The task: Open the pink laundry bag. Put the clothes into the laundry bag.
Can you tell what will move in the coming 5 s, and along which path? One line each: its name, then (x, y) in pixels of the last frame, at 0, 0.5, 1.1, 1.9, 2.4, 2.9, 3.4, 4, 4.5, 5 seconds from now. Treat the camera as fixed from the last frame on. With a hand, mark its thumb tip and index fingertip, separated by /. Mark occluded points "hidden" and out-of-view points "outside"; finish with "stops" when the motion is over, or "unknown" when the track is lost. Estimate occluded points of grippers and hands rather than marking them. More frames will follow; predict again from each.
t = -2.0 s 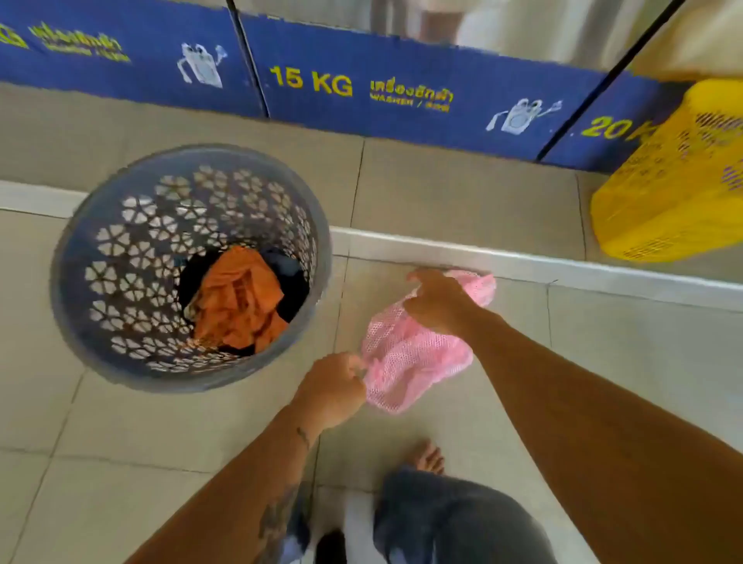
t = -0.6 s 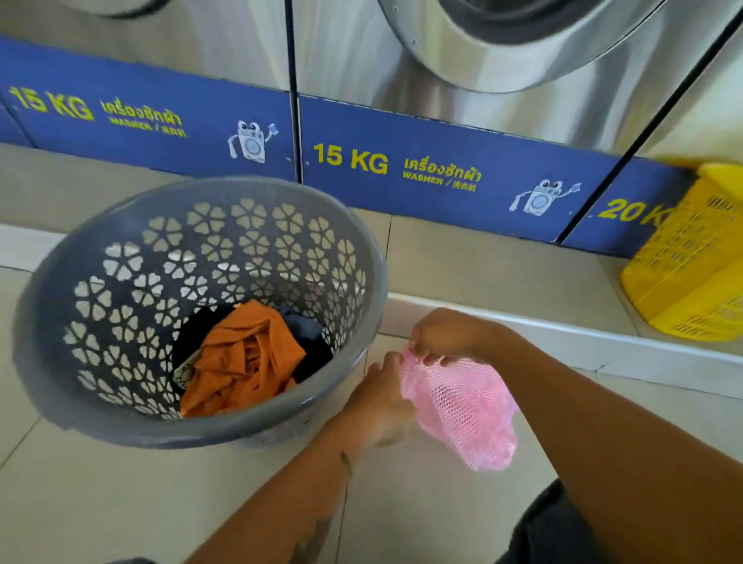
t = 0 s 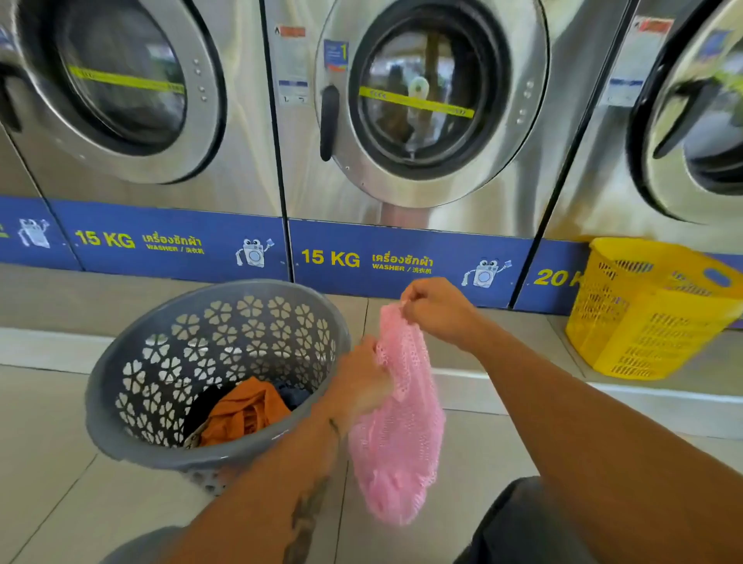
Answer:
pink mesh laundry bag: (401, 421) (384, 400) (368, 365) (338, 382) (332, 388) (328, 385) (335, 372) (342, 361) (390, 356) (389, 371)
orange garment: (244, 413) (244, 413) (244, 413) (244, 413) (244, 413) (244, 413) (244, 413) (260, 425) (270, 422) (285, 344)
left hand: (391, 362)/(390, 355) (358, 305)/(374, 288) (316, 272)/(316, 295) (297, 322)/(293, 284) (276, 318)/(277, 311) (276, 310)/(275, 308) (257, 352)/(251, 353) (282, 417)/(270, 404) (280, 399)/(270, 393) (274, 319)/(281, 307)
right hand: (411, 312)/(403, 316) (375, 337)/(384, 284) (354, 287)/(353, 280) (308, 296)/(303, 287) (332, 330)/(325, 320) (319, 312)/(314, 303) (343, 295)/(335, 262) (356, 294)/(351, 288) (399, 309)/(393, 304) (405, 309)/(393, 304)

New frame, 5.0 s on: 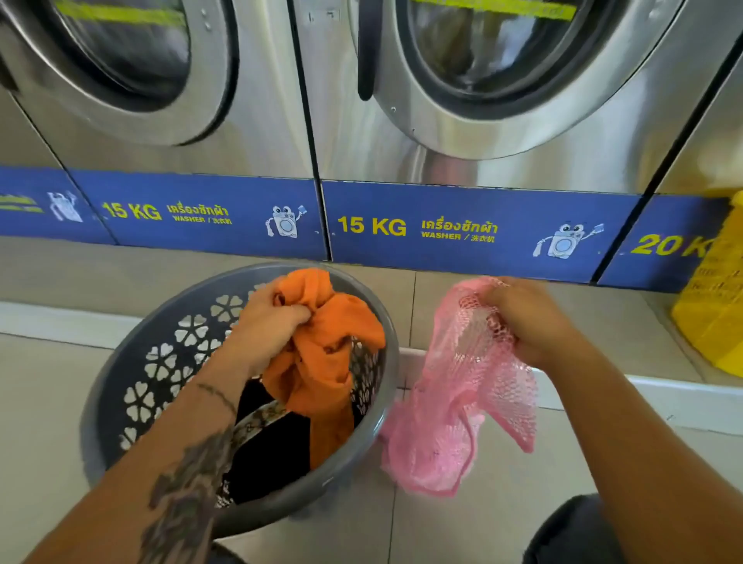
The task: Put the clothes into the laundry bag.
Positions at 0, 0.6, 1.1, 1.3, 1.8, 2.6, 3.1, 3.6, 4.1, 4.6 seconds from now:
pink mesh laundry bag: (459, 390) (528, 425) (611, 413) (633, 424) (547, 372) (509, 447) (497, 450) (491, 418) (518, 410) (508, 415)
orange garment: (322, 355) (455, 376) (484, 407) (507, 428) (462, 423) (419, 511) (426, 502) (437, 473) (478, 428) (452, 440)
left hand: (306, 318)/(314, 302) (452, 341)/(479, 323) (544, 374)/(567, 380) (552, 368)/(561, 373) (447, 380)/(457, 373) (455, 416)/(463, 391) (413, 481)/(423, 477) (431, 493)/(433, 475) (469, 410)/(476, 403) (449, 430)/(465, 427)
right hand: (480, 305)/(464, 299) (473, 254)/(461, 246) (522, 280)/(490, 253) (511, 323)/(452, 300) (549, 287)/(513, 241) (558, 353)/(516, 354) (531, 369)/(504, 356) (545, 338)/(525, 310) (532, 346)/(516, 320) (537, 323)/(520, 286)

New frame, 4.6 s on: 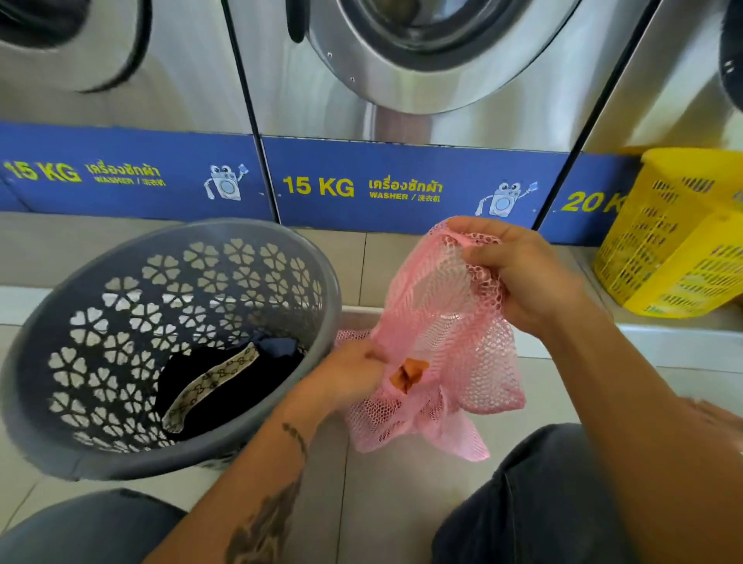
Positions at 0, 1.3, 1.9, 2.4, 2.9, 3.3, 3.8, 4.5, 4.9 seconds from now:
pink mesh laundry bag: (435, 349) hidden (401, 327) (458, 366) (535, 382) (489, 369) (427, 344) (466, 375) (472, 369)
black garment with patterned beige band: (215, 387) (226, 389) (246, 360) (372, 270) (401, 326) (449, 398) (380, 362) (386, 412) (398, 425)
left hand: (386, 370)/(401, 366) (269, 395)/(242, 347) (239, 316)/(235, 301) (356, 240)/(364, 190) (461, 314)/(460, 285) (456, 320)/(464, 311) (402, 328)/(357, 305) (378, 436)/(377, 393) (370, 430)/(372, 415)

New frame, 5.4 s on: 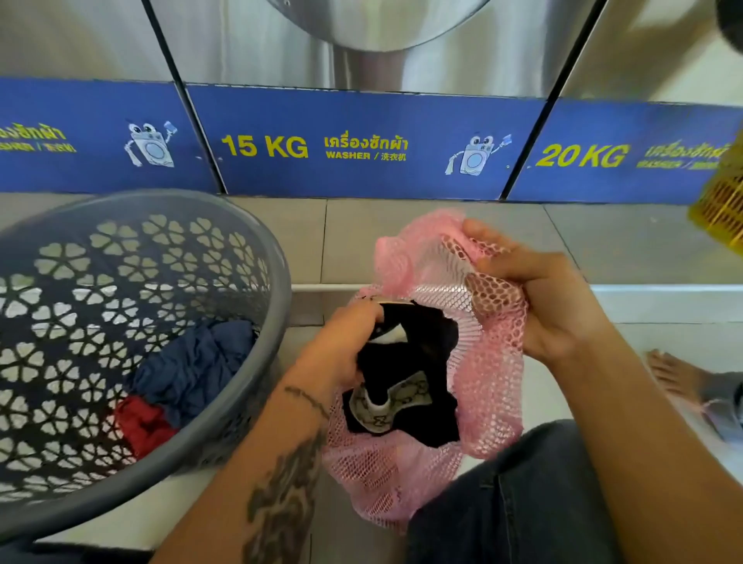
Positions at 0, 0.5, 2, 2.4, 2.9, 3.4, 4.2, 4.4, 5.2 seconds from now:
pink mesh laundry bag: (447, 366) (431, 350) (341, 337) (348, 326) (355, 350) (373, 403) (414, 418) (450, 385) (428, 341)
black garment with patterned beige band: (404, 374) (406, 358) (383, 368) (383, 368) (383, 368) (383, 368) (383, 368) hidden hidden
blue garment: (195, 369) (195, 369) (207, 379) (220, 383) (205, 370) (142, 366) (216, 280) (335, 387) (362, 353)
left hand: (385, 322)/(387, 323) (450, 384)/(427, 393) (200, 352)/(191, 320) (195, 396)/(174, 351) (150, 341)/(156, 345) (167, 327)/(129, 275) (185, 250)/(205, 215) (357, 324)/(376, 306) (424, 335)/(398, 327)
right hand: (477, 268)/(457, 227) (482, 252)/(475, 211) (371, 229)/(339, 215) (380, 231)/(356, 217) (406, 236)/(369, 218) (439, 242)/(393, 225) (505, 239)/(454, 207) (509, 231)/(462, 194) (475, 245)/(457, 198)

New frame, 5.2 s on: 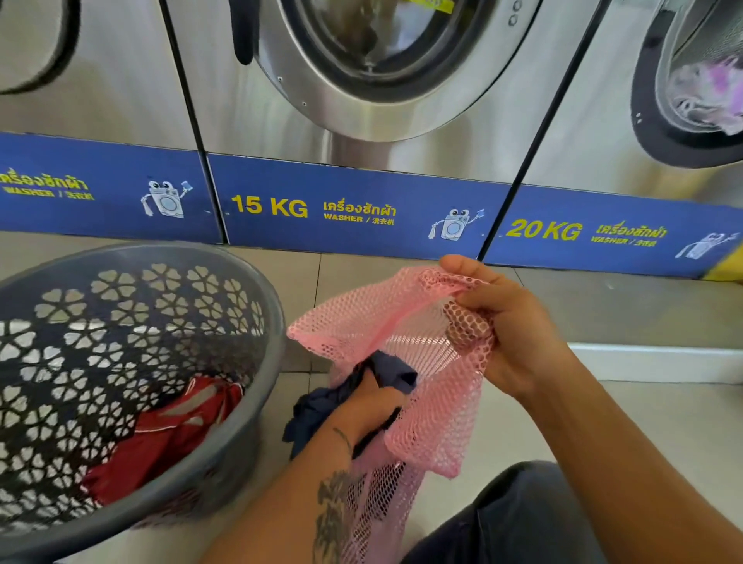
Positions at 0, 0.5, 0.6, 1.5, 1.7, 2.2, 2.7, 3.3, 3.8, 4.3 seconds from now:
pink mesh laundry bag: (412, 384) (407, 418) (408, 418) (414, 399) (425, 409) (426, 410) (427, 397) (399, 445) (363, 381) hidden
blue garment: (348, 401) (364, 424) (366, 429) (382, 413) (399, 413) (401, 428) (413, 417) (385, 415) stops
left hand: (407, 384)/(383, 377) (340, 461)/(316, 418) (350, 456)/(336, 435) (417, 430)/(405, 433) (364, 442)/(375, 443) (374, 451)/(366, 458) (434, 426)/(433, 418) (282, 359)/(308, 360) (166, 380)/(180, 377) unknown
right hand: (450, 305)/(436, 269) (459, 316)/(443, 286) (460, 316)/(441, 287) (470, 295)/(459, 259) (489, 303)/(472, 268) (487, 297)/(474, 269) (474, 322)/(458, 291) (443, 309)/(417, 278) (383, 279)/(354, 246) unknown

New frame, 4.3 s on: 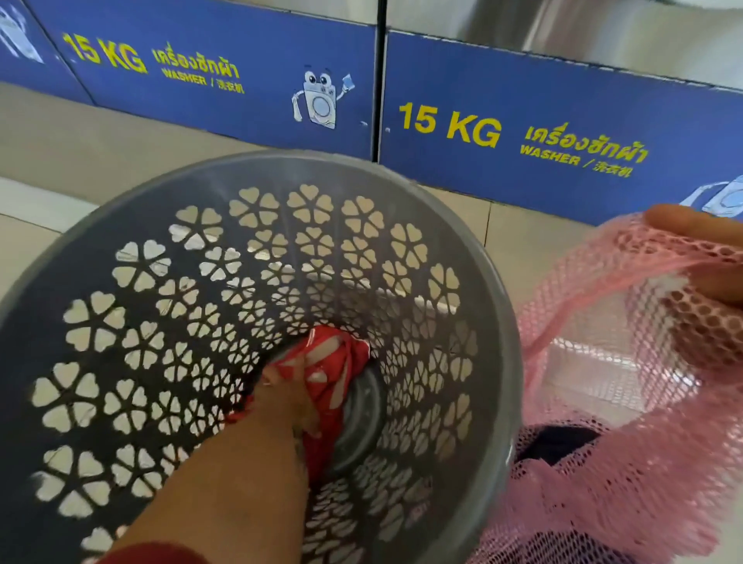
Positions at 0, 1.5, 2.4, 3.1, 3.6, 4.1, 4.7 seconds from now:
red garment with grey stripes: hidden outside (626, 449) (616, 473) (624, 479) (696, 468) (650, 465)

